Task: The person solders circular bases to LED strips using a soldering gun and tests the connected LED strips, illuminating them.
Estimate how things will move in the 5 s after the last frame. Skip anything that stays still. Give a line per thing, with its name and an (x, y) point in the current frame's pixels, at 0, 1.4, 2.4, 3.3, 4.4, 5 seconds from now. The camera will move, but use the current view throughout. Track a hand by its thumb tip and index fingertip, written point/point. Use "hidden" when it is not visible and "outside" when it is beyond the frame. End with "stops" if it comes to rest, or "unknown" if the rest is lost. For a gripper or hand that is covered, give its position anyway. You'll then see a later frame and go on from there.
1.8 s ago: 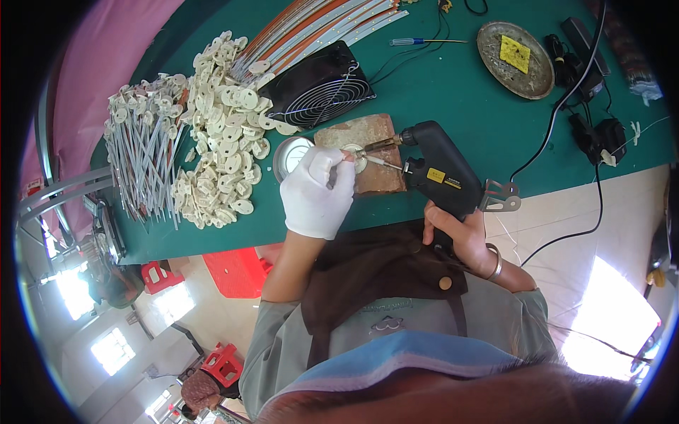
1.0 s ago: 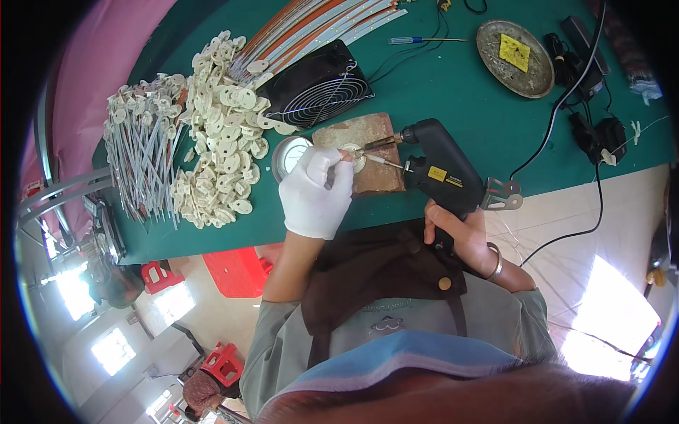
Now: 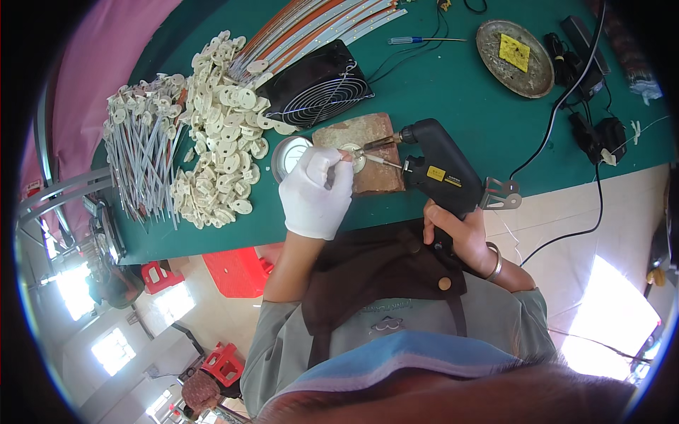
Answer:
black soldering gun: (445, 170) (444, 169) (442, 169) (458, 161) (459, 154) (457, 154)
right hand: (433, 209)/(432, 218) (433, 210)/(432, 216) (433, 210)/(431, 220) (443, 202)/(432, 190) (443, 193)/(434, 182) (443, 193)/(434, 181)

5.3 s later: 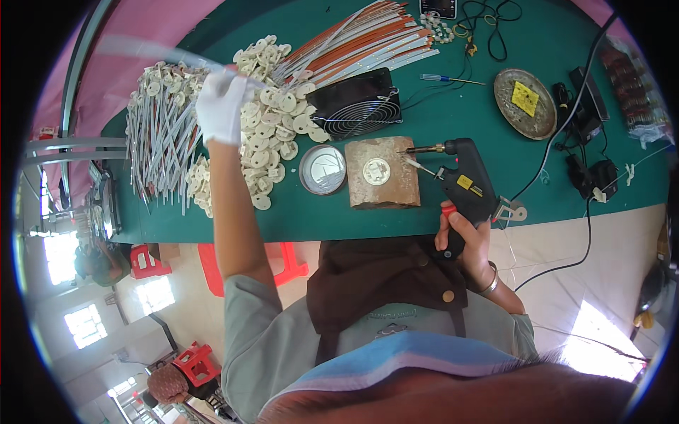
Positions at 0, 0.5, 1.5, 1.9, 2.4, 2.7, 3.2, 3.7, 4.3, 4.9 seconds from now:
black soldering gun: (470, 181) (457, 219) (452, 229) (452, 229) (453, 229) (453, 229) (456, 229) (461, 219) (457, 216) (455, 212)
long white LED strip: (191, 60) (274, 178) (275, 182) (275, 183) (276, 182) (275, 182) (276, 182) (262, 217) (263, 240) (268, 239)
left hand: (246, 80)/(242, 72) (326, 174)/(321, 168) (330, 176)/(325, 172) (332, 179)/(324, 171) (331, 178)/(324, 171) (331, 177)/(326, 172) (330, 176)/(327, 173) (342, 185)/(342, 180) (350, 185)/(351, 183) (349, 185)/(349, 185)
right hand: (453, 215)/(446, 204) (437, 248)/(435, 237) (431, 256)/(439, 234) (431, 256)/(438, 237) (431, 256)/(439, 235) (431, 256)/(438, 235) (434, 256)/(440, 234) (438, 244)/(438, 236) stops

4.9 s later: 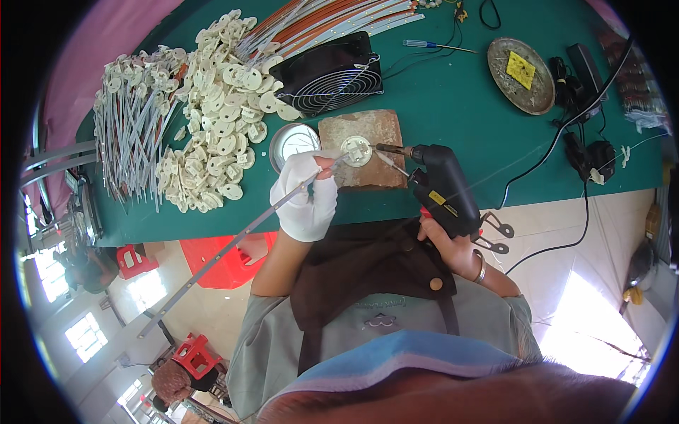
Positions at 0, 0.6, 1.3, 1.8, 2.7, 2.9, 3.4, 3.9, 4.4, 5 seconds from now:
black soldering gun: (446, 191) (445, 185) (451, 181) (448, 179) (452, 177) (452, 177) (462, 177) (453, 202) stops
long white LED strip: (240, 236) (238, 233) (238, 231) (237, 230) (238, 227) (237, 228) (233, 221) (239, 184) (237, 196) (210, 163)
left hand: (327, 167)/(327, 167) (326, 167)/(325, 163) (324, 166)/(325, 165) (324, 167)/(327, 165) (324, 166)/(326, 164) (323, 166)/(325, 165) (321, 167)/(324, 161) (340, 161)/(331, 156) (351, 157)/(334, 152) (356, 155)/(339, 147)
right hand: (424, 223)/(422, 217) (425, 220)/(423, 222) (429, 217)/(424, 211) (429, 215)/(424, 214) (433, 213)/(427, 207) (432, 214)/(428, 208) (438, 214)/(430, 201) (431, 230)/(429, 226) (431, 232)/(429, 224) (423, 235)/(427, 219)

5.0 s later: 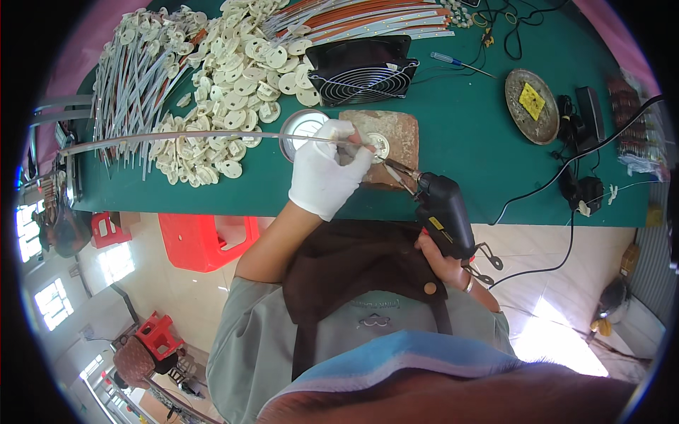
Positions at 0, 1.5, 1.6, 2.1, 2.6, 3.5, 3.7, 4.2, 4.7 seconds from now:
black soldering gun: (446, 215) (443, 216) (444, 216) (446, 217) (488, 194) (509, 173) (509, 174) (507, 168) (510, 167)
white circular base: (376, 146) (376, 146) (376, 147) (376, 147) (373, 148) (131, 35) hidden hidden hidden
long white LED strip: (217, 134) (217, 138) (217, 138) (217, 138) (235, 124) (108, 96) hidden hidden hidden
right hand: (416, 241)/(422, 226) (414, 242)/(421, 221) (414, 242)/(421, 221) (423, 235)/(423, 238) (450, 214)/(450, 196) (481, 191)/(479, 174) (481, 191)/(478, 174) (481, 185)/(479, 169) (483, 184)/(482, 170)

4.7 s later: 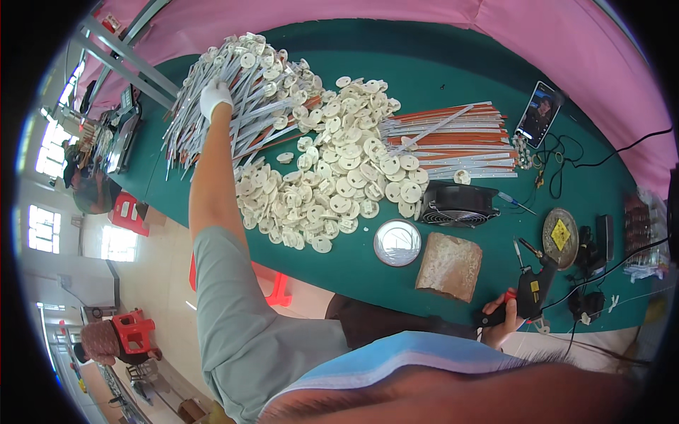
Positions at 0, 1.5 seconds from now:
left hand: (222, 83)/(219, 80) (432, 249)/(435, 243)

